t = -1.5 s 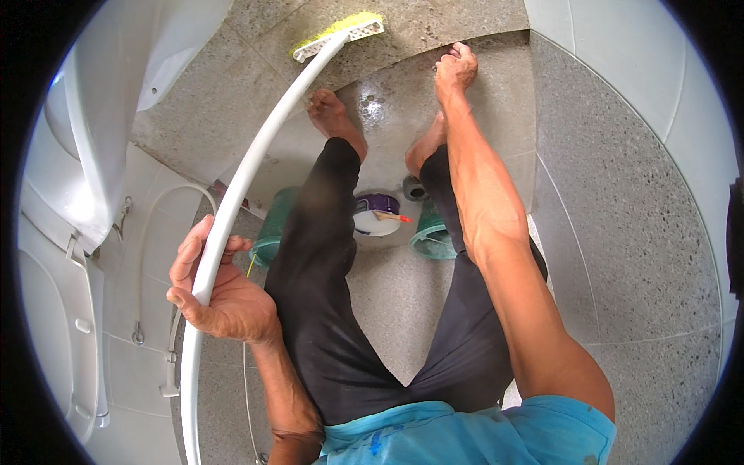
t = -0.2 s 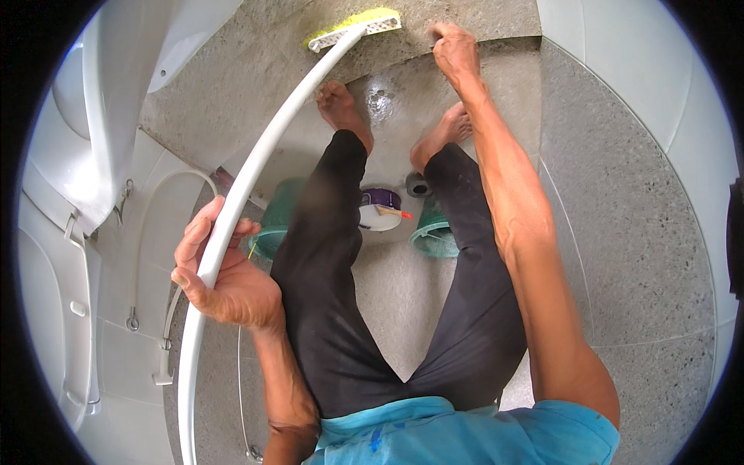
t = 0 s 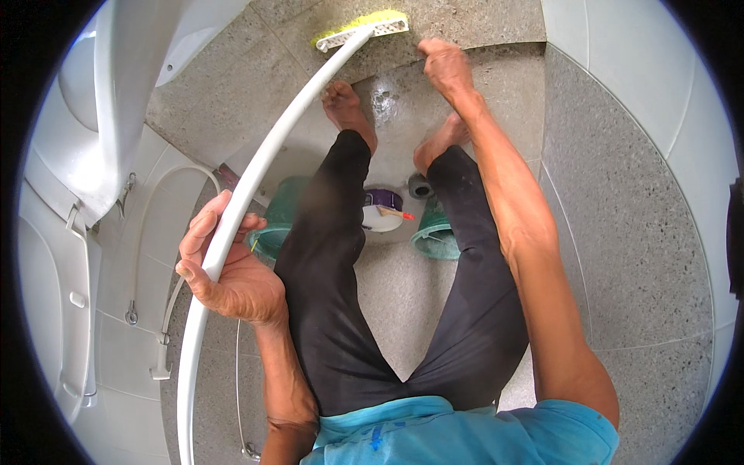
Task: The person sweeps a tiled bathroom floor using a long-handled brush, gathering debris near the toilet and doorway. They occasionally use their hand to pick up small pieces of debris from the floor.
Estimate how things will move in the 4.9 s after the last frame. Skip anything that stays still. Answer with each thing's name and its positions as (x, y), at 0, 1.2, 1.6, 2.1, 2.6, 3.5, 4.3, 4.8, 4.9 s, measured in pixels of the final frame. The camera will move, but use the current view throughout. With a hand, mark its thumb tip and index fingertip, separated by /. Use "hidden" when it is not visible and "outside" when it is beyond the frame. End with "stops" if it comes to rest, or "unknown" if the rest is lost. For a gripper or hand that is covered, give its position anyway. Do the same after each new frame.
white long-handled brush with yellow bristles: (267, 149) (260, 172) (252, 235) (256, 322) (276, 406) (318, 390) (344, 345) (349, 338) (351, 336)
left hand: (183, 267)/(213, 211) (193, 271)/(224, 215) (231, 263)/(251, 216) (275, 359)/(263, 308) (315, 427)/(278, 401) (322, 397)/(330, 391) (369, 368)/(363, 340) (358, 357)/(337, 320) (372, 367)/(344, 315)
right hand: (435, 52)/(421, 36) (408, 113)/(408, 112) (434, 120)/(426, 115) (511, 152)/(509, 149) (511, 188)/(503, 165) (503, 315)/(451, 249) (381, 419)/(361, 318) (417, 325)/(416, 265) (410, 316)/(406, 265)

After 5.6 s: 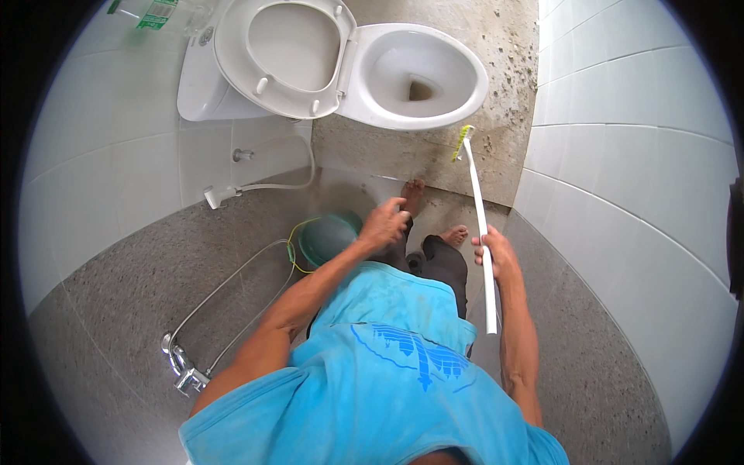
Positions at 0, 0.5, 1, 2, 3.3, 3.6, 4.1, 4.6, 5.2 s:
white long-handled brush with yellow bristles: (481, 215) (423, 218) (501, 195) (526, 162) (502, 224) (510, 167) (519, 145) (503, 187) (497, 216)
left hand: (405, 216)/(403, 204) (325, 249)/(326, 247) (318, 257)/(320, 254) (317, 247)/(319, 245) (308, 254)/(311, 253) (305, 247)/(308, 245) (302, 252)/(305, 251) stops
right hand: (479, 239)/(478, 228) (434, 241)/(430, 235) (500, 224)/(496, 213) (528, 190)/(529, 187) (485, 242)/(485, 239) (496, 205)/(497, 196) (508, 174)/(508, 162) (499, 206)/(494, 200) (485, 282)/(495, 267)

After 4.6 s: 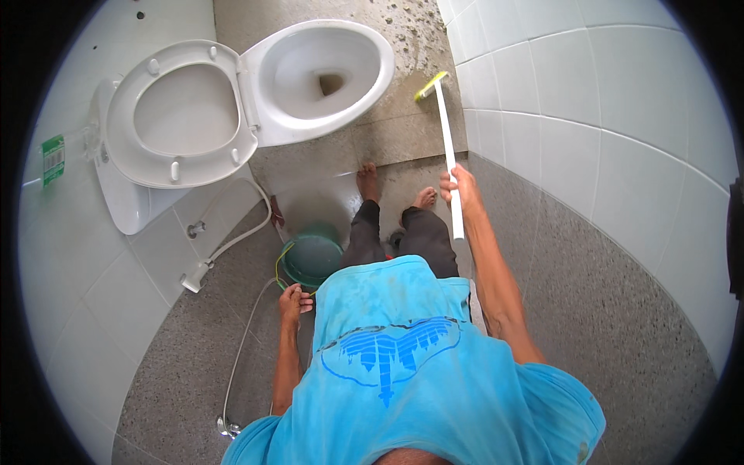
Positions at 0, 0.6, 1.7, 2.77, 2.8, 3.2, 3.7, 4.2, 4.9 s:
white long-handled brush with yellow bristles: (449, 144) (456, 171) (445, 168) (467, 152) (466, 145) (452, 57) (461, 82) (456, 84) (446, 60)
left hand: (297, 288)/(300, 285) (294, 290)/(296, 288) (297, 298)/(300, 296) (285, 280)/(287, 277) (285, 281)/(287, 278) (307, 271)/(309, 268) (331, 284)/(332, 282) (329, 273)/(330, 270) (324, 277)/(325, 274)
right hand: (453, 164)/(446, 160) (470, 239)/(475, 219) (461, 223)/(462, 201) (476, 214)/(478, 194) (475, 207)/(477, 188) (468, 109)/(465, 95) (481, 135)/(477, 120) (491, 160)/(486, 140) (476, 121)/(471, 104)

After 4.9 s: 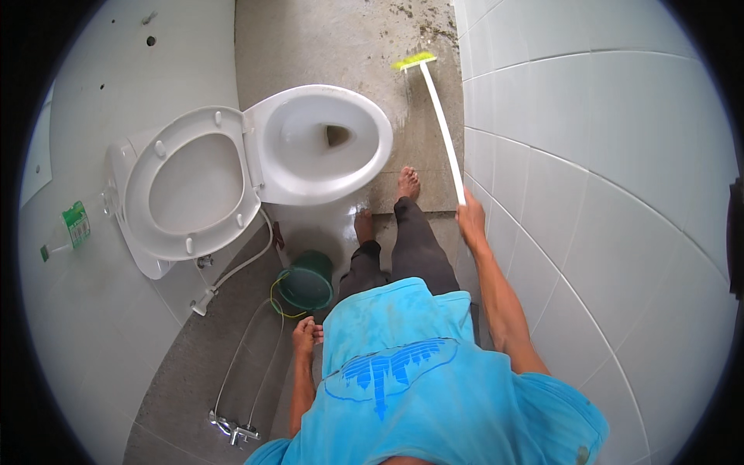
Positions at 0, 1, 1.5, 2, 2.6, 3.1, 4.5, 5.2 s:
white long-handled brush with yellow bristles: (446, 136) (418, 136) (423, 130) (434, 102) (426, 22) (396, 32) outside outside
left hand: (311, 321)/(313, 317) (317, 315)/(319, 310) (322, 305)/(324, 300) (330, 292)/(331, 288) (337, 262)/(340, 259) (333, 235)/(337, 233) (259, 114)/(268, 117) (225, 96)/(236, 101)
right hand: (463, 206)/(462, 185) (452, 198)/(451, 179) (453, 191)/(450, 172) (453, 175)/(450, 147) (466, 53)/(457, 38) (453, 52)/(439, 42) outside outside

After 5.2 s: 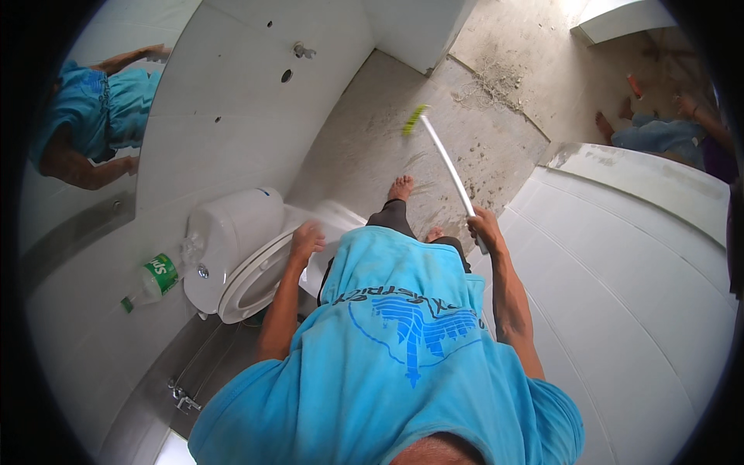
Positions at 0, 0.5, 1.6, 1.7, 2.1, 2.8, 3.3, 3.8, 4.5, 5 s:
white long-handled brush with yellow bristles: (452, 171) (440, 161) (431, 164) (439, 159) (467, 177) (503, 191) (476, 233) (466, 288) (423, 298) (432, 310)
left hand: (319, 225)/(321, 224) (322, 232)/(324, 232) (319, 215)/(322, 214) (315, 216)/(317, 214) (333, 235)/(336, 231) (327, 243)/(329, 242) (338, 195)/(340, 194) (414, 149)/(413, 148) (424, 93)/(419, 93) (473, 106)/(467, 105)
right hand: (471, 220)/(466, 207) (469, 215)/(465, 191) (469, 215)/(463, 195) (481, 220)/(474, 201) (516, 251)/(505, 226) (536, 260)/(528, 237) (475, 309)/(479, 296) (445, 346)/(445, 339) (372, 343)/(382, 333) (409, 318)/(407, 316)

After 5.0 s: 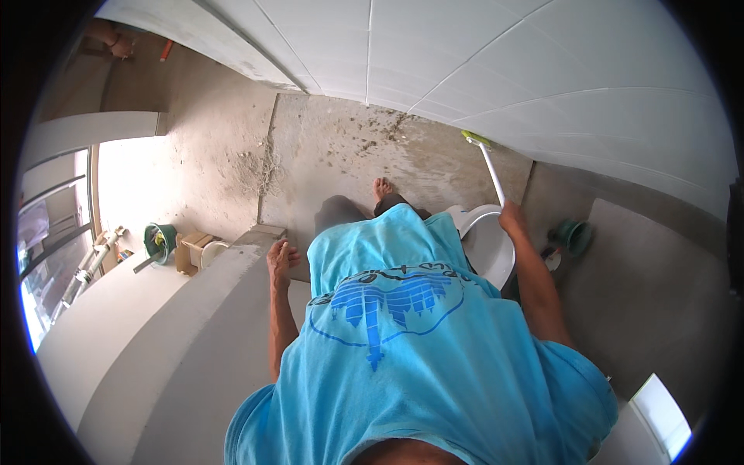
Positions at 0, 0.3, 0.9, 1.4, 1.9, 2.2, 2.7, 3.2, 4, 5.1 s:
white long-handled brush with yellow bristles: (495, 180) (455, 171) (356, 154) (431, 172) (330, 163) (400, 172) (426, 168) (295, 174) (387, 202) (335, 186)
left hand: (286, 244)/(289, 241) (285, 233)/(288, 231) (245, 232)/(250, 232) (243, 228)/(248, 228) (239, 233)/(243, 232) (234, 239)/(239, 238) (229, 219)/(235, 219) (239, 228)/(244, 227) (244, 222)/(248, 221) (232, 224)/(236, 224)
right hand: (506, 209)/(506, 207) (460, 198)/(459, 196) (400, 207)/(394, 182) (443, 218)/(443, 211) (387, 208)/(379, 188) (461, 244)/(459, 236) (457, 191)/(461, 192) (362, 196)/(360, 190) (412, 236)/(416, 235) (391, 240)/(385, 227)

